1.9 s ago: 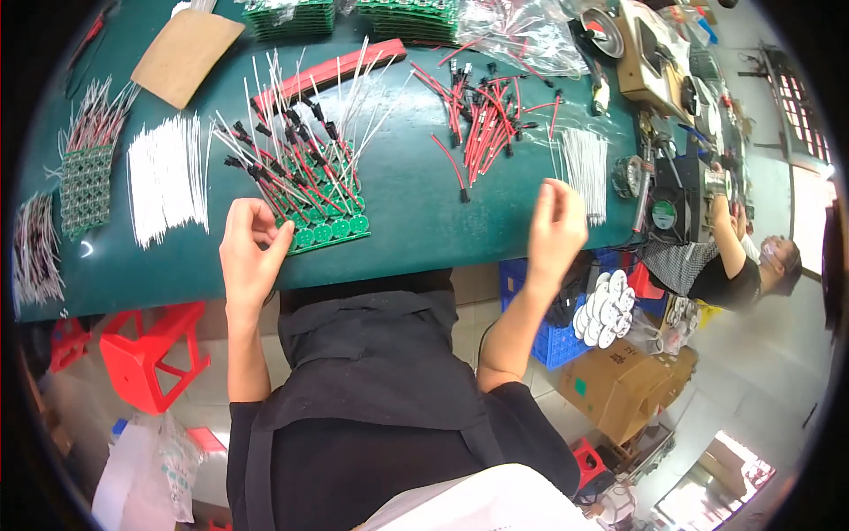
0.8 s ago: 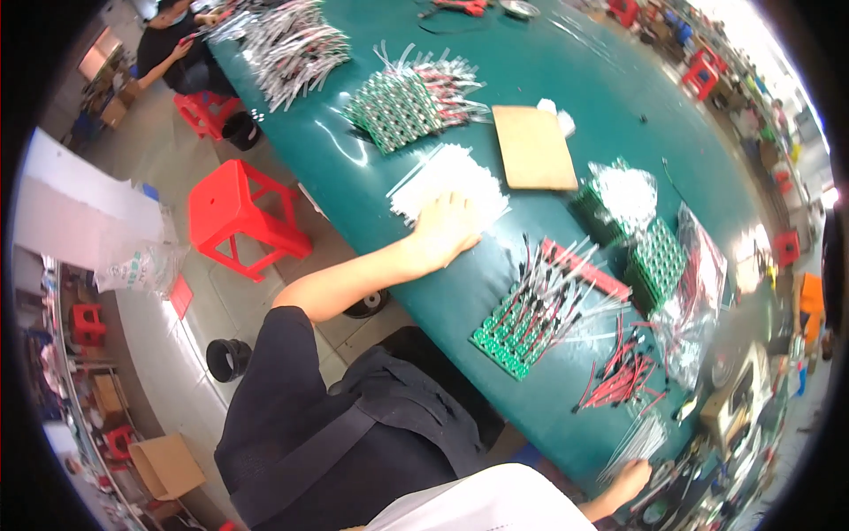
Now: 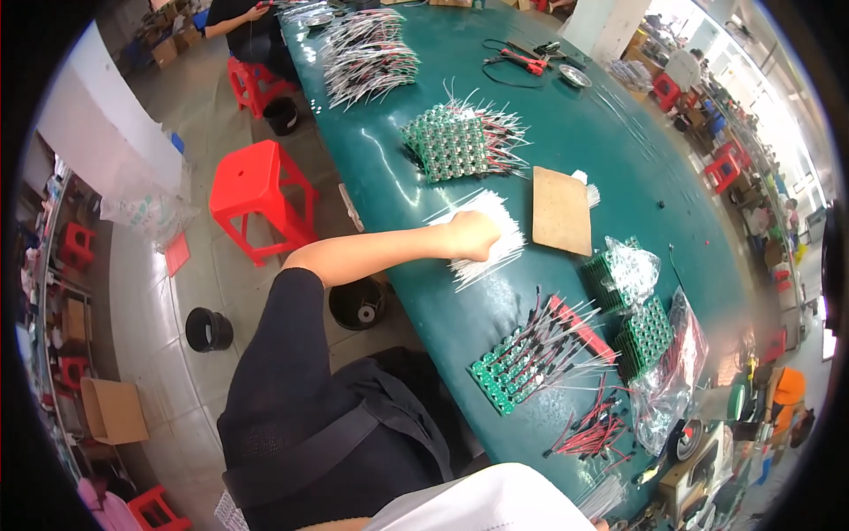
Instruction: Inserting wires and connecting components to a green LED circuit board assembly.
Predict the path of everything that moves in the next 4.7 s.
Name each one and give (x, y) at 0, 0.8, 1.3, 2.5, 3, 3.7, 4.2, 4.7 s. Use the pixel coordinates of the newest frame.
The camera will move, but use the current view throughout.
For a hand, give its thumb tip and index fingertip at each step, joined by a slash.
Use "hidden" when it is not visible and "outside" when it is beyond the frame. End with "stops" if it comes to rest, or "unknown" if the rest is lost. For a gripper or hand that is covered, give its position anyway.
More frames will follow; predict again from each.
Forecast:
small bunch of white wires: (488, 239) (484, 284) (478, 307) (476, 342) (487, 355) (473, 345) (493, 361) (484, 369)
small bunch of grey wires: (587, 509) (581, 505) (547, 475) (508, 384) (518, 407) (519, 412) (526, 412) (519, 404)
left hand: (482, 250)/(480, 247) (483, 290)/(485, 284) (475, 324)/(478, 317) (476, 358)/(481, 352) (474, 360)/(482, 353) (482, 367)/(488, 360) (482, 370)/(490, 363) (489, 380)/(495, 373)
right hand: (591, 512)/(594, 513) (568, 490)/(568, 484) (533, 454)/(537, 450) (487, 373)/(503, 366) (497, 386)/(504, 386) (498, 392)/(506, 395) stops

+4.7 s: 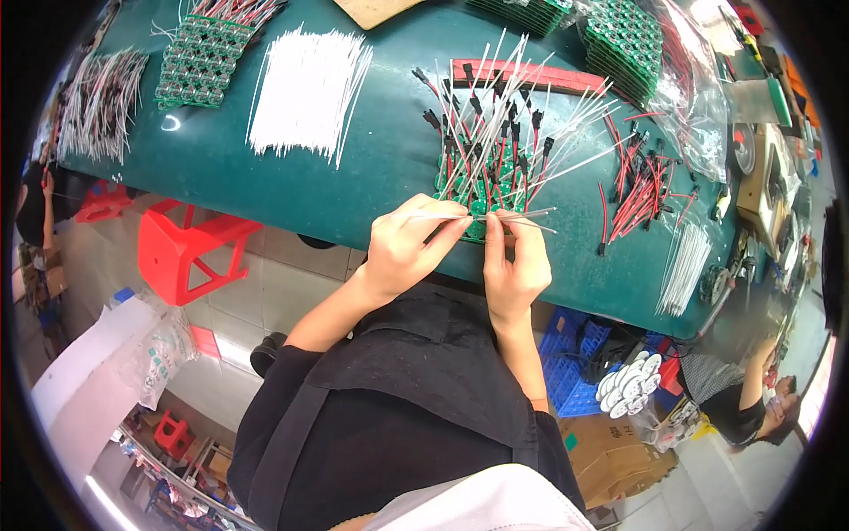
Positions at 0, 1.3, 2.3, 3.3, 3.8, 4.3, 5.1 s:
small bunch of white wires: (444, 216) (456, 219) (451, 224) (476, 232) (384, 161) hidden hidden
small bunch of grey wires: (523, 219) (551, 211) (560, 233) (548, 228) hidden hidden hidden
red and black connector wire: (604, 216) (604, 216) (604, 216) (604, 216) (604, 213) (548, 247) (476, 230)
left hand: (463, 221)/(460, 211) (479, 223)/(479, 212) (486, 232)/(486, 217) (495, 239)/(495, 227) (403, 180)/(377, 118) (469, 252)/(475, 245) (499, 263)/(503, 252)
right hand: (491, 218)/(502, 215) (506, 221)/(519, 215) (522, 234)/(534, 235) (514, 238)/(527, 239) (603, 242)/(610, 245) (552, 279)/(554, 287) (509, 273)/(518, 259)

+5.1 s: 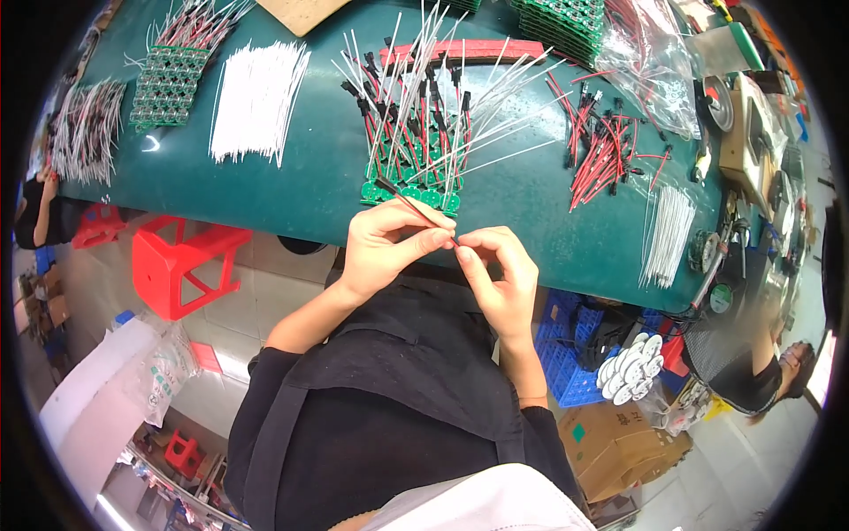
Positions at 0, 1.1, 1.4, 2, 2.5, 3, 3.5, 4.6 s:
red and black connector wire: (414, 208) (439, 209) (438, 200) (443, 192) (438, 175) stops
red and black connector wire: hidden (583, 199) (611, 218) (521, 232) (403, 210) (412, 204) (414, 204) (434, 182)
red and black connector wire: hidden hidden hidden hidden hidden (585, 194) (613, 212) (380, 230)
left hand: (443, 240)/(446, 229) (446, 212)/(445, 207) (447, 211)/(440, 210) (450, 209)/(440, 197) (434, 220)/(433, 209) (429, 206)/(425, 201) (429, 206)/(424, 204) (406, 238)/(404, 223)
right hand: (460, 252)/(466, 235) (575, 224)/(570, 231) (597, 243)/(588, 241) (498, 254)/(502, 244) (481, 223)/(492, 218) (575, 215)/(579, 220) (593, 242)/(590, 232) (429, 243)/(434, 244)

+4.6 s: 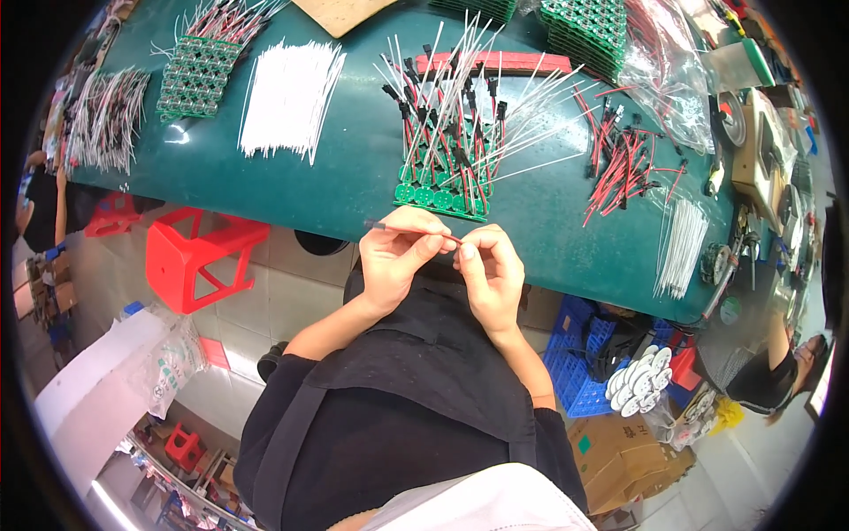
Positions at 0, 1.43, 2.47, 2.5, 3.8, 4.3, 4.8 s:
red and black connector wire: (411, 231) (419, 221) (429, 184) (412, 176) stops
red and black connector wire: hidden (604, 207) (529, 219) (518, 219) (423, 169) (400, 184) (399, 195)
red and black connector wire: hidden hidden hidden hidden hidden (649, 198) (640, 213)
left hand: (437, 240)/(436, 226) (438, 205)/(430, 203) (446, 210)/(432, 197) (449, 219)/(436, 204) (437, 187)/(433, 184) (428, 197)/(422, 190) (423, 203)/(418, 197)
right hand: (457, 247)/(462, 247) (593, 228)/(601, 237) (512, 268)/(523, 267) (500, 268)/(512, 265) (608, 179)/(616, 190) (628, 219)/(621, 217) (609, 233)/(606, 219)

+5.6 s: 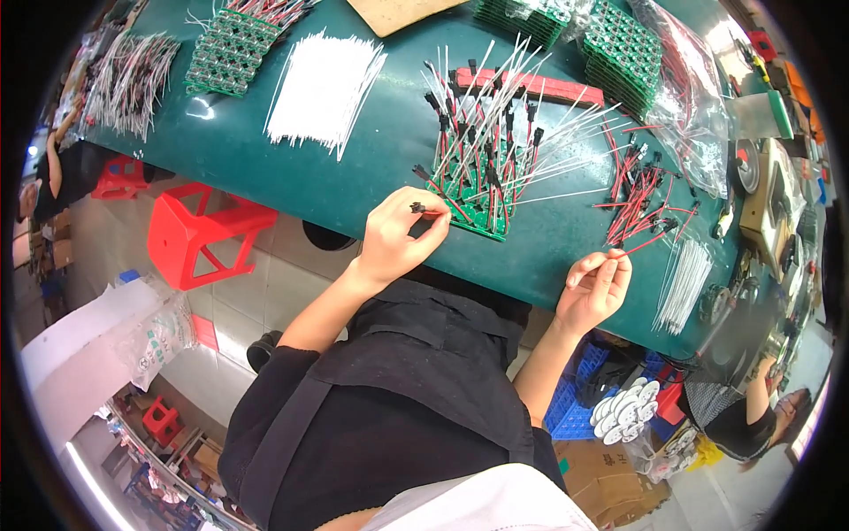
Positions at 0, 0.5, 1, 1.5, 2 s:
red and black connector wire: (428, 210) (459, 195) (450, 191) hidden hidden
red and black connector wire: (646, 244) (635, 227) (534, 222) (468, 228) (410, 222)
left hand: (444, 214)/(439, 211) (466, 210)/(459, 197) (461, 216)/(456, 211) (473, 261)/(478, 249) (440, 247)/(445, 232)
right hand: (615, 262)/(612, 249) (610, 258)/(608, 243) (525, 248)/(526, 244) (490, 252)/(494, 252) (455, 248)/(460, 247)

